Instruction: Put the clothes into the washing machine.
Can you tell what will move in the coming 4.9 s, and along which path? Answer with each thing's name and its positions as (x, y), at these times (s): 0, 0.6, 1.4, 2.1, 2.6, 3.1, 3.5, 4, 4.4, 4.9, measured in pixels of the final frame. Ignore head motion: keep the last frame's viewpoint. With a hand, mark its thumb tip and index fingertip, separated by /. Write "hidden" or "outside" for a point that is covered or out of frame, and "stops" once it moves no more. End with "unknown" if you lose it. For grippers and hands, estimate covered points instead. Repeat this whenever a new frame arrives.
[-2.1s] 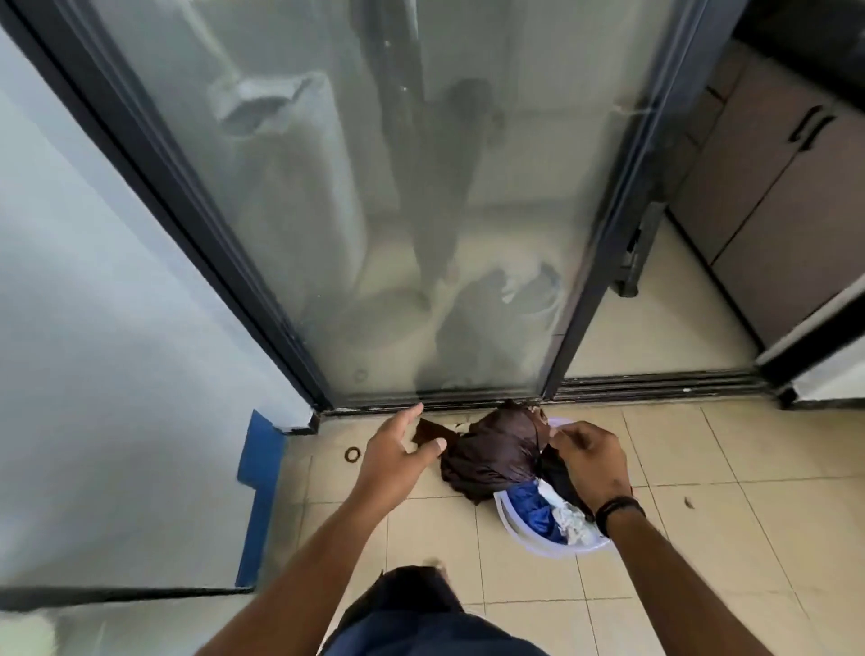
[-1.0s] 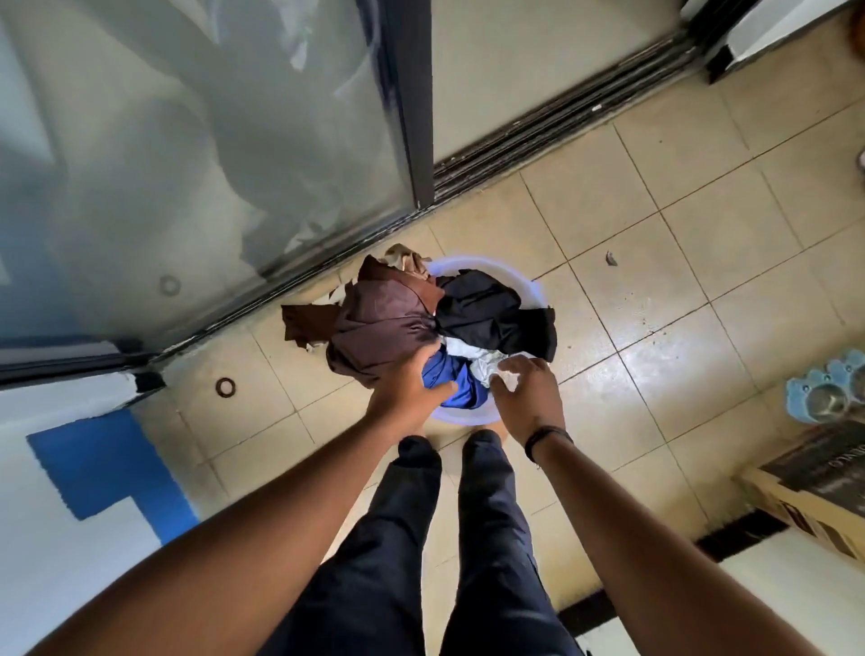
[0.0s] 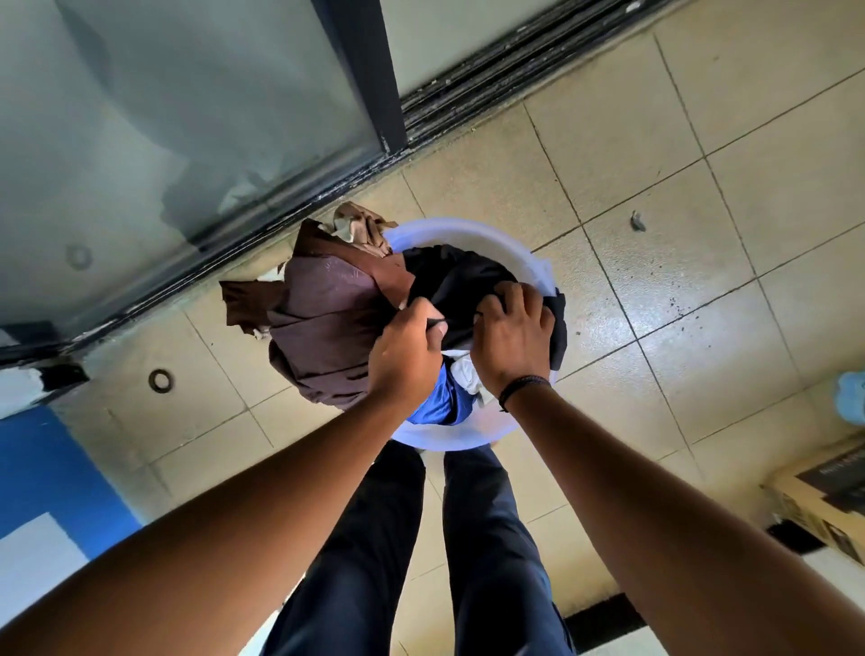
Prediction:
black garment: (466, 291) (460, 355) (509, 476) hidden hidden hidden hidden hidden hidden hidden
left hand: (439, 329)/(436, 329) (425, 357)/(417, 380) (487, 344)/(502, 403) unknown
right hand: (487, 329)/(489, 329) (444, 435)/(468, 358) (571, 451)/(546, 479) unknown

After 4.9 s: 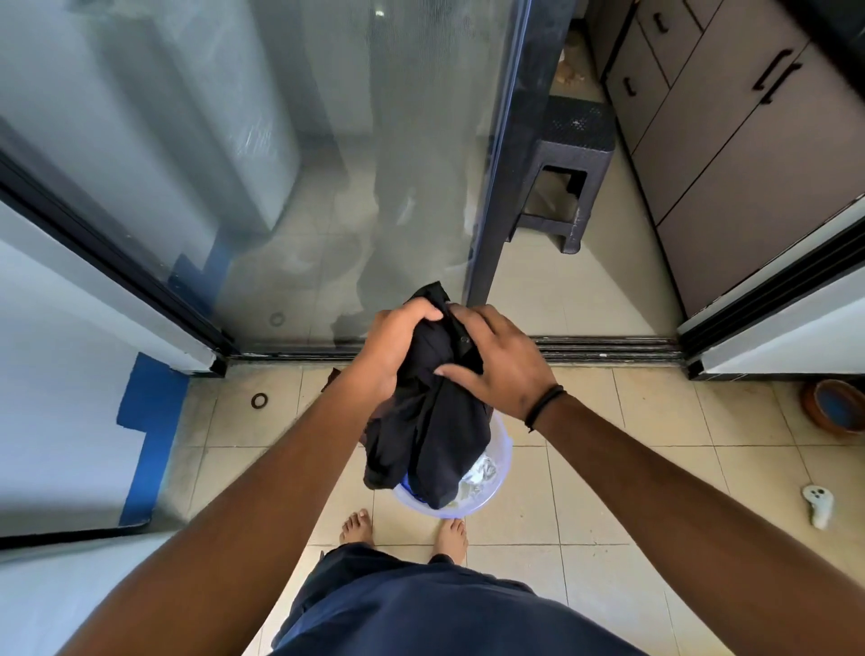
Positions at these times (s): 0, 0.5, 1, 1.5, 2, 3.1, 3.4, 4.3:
black garment: (426, 406) (443, 405) (402, 403) (417, 400) (394, 410) outside outside outside
left hand: (441, 318)/(443, 327) (469, 393)/(473, 300) (414, 316)/(403, 323) (449, 366)/(407, 287) (387, 366)/(364, 331) outside unknown
right hand: (440, 362)/(457, 304) (473, 313)/(452, 329) (404, 424)/(398, 310) (429, 324)/(437, 301) (415, 334)/(426, 340) outside outside outside

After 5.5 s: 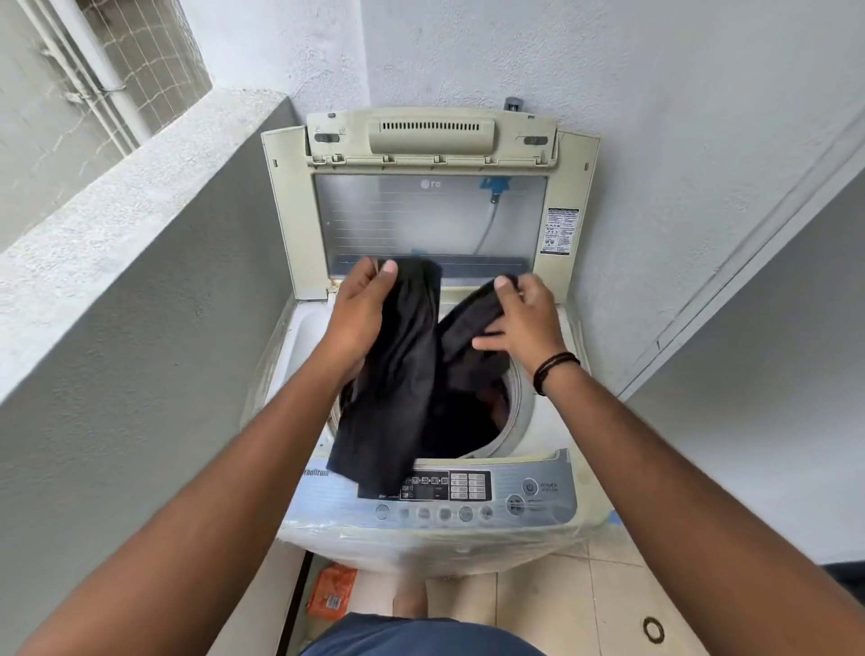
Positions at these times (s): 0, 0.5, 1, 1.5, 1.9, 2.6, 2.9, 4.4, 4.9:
black garment: (412, 372) (431, 396) (424, 378) (410, 388) (431, 403) (424, 415) (424, 398) hidden hidden
left hand: (397, 266)/(392, 286) (411, 406)/(395, 409) (408, 360)/(409, 350) (405, 418)/(397, 373) (408, 390)/(407, 366) (416, 387)/(422, 358) (406, 423)/(412, 391) outside outside
right hand: (499, 280)/(503, 296) (459, 395)/(482, 399) (421, 426)/(431, 435) (422, 445)/(404, 382) (406, 470)/(391, 453) (435, 403)/(444, 376) (418, 452)/(416, 418) outside unknown

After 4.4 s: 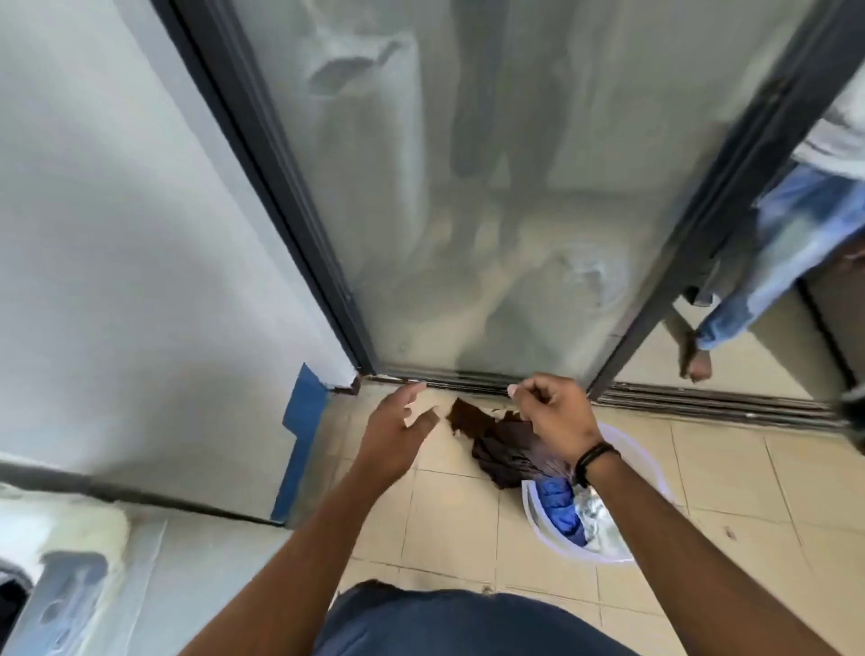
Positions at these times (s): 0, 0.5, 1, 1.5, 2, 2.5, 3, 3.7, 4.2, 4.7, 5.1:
white garment: (599, 521) (599, 521) (599, 521) (598, 517) (593, 524) (624, 492) (622, 450) (640, 443) (633, 467) (618, 450) (629, 467)
left hand: (448, 410)/(438, 384) (593, 432)/(591, 418) (619, 484)/(616, 454) (620, 508)/(609, 480) (606, 508)/(603, 499) (619, 478)/(619, 475) (617, 402)/(622, 391) (695, 387)/(680, 402) (684, 404)/(683, 393) (663, 410)/(653, 414) (712, 370)/(686, 395)
right hand: (519, 391)/(525, 410) (654, 449)/(652, 460) (668, 496)/(667, 505) (632, 499)/(644, 491) (626, 511)/(627, 508) (644, 482)/(636, 486) (687, 432)/(675, 440) (674, 412)/(689, 408) (697, 438)/(693, 441) (673, 397)/(696, 392) (673, 402)/(686, 398)

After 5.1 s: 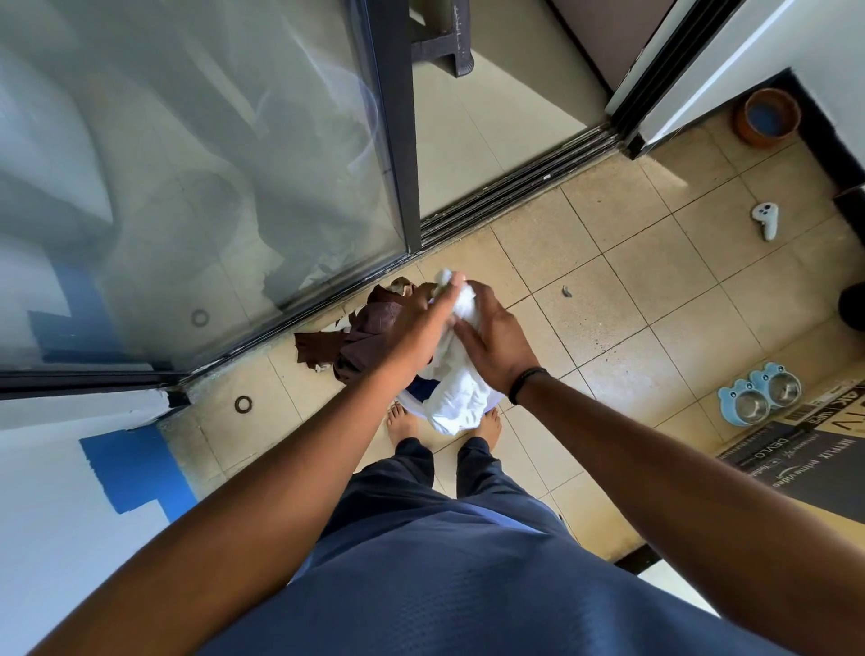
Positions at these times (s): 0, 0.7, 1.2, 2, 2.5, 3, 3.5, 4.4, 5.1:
white garment: (457, 365) (451, 343) (455, 363) (409, 344) (262, 383) outside outside outside outside
left hand: (467, 276)/(462, 297) (457, 339)/(439, 313) (445, 288)/(445, 327) (425, 329)/(395, 272) (276, 339)/(212, 320) outside outside unknown
right hand: (454, 314)/(467, 289) (463, 275)/(469, 291) (444, 329)/(457, 281) (442, 259)/(443, 288) (266, 344)/(269, 316) outside outside outside outside

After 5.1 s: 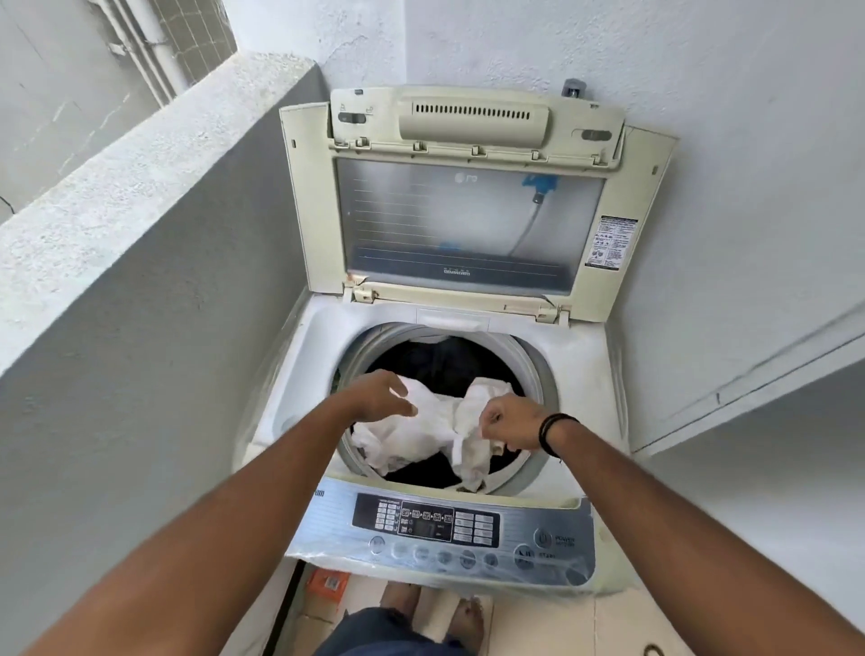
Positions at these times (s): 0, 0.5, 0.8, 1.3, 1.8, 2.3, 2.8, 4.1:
white garment: (435, 426) (434, 427) (436, 383) (432, 416) (422, 435) (424, 429) (404, 412) hidden
left hand: (412, 410)/(401, 400) (421, 442)/(420, 419) (405, 345)/(403, 342) (421, 394)/(405, 388) (406, 469)/(429, 392) (421, 444)/(420, 378) (490, 440)/(492, 427) outside
right hand: (483, 426)/(483, 426) (468, 451)/(469, 446) (486, 364)/(483, 358) (439, 420)/(447, 421) (437, 497)/(439, 422) (427, 426)/(455, 390) (581, 483)/(581, 484) unknown

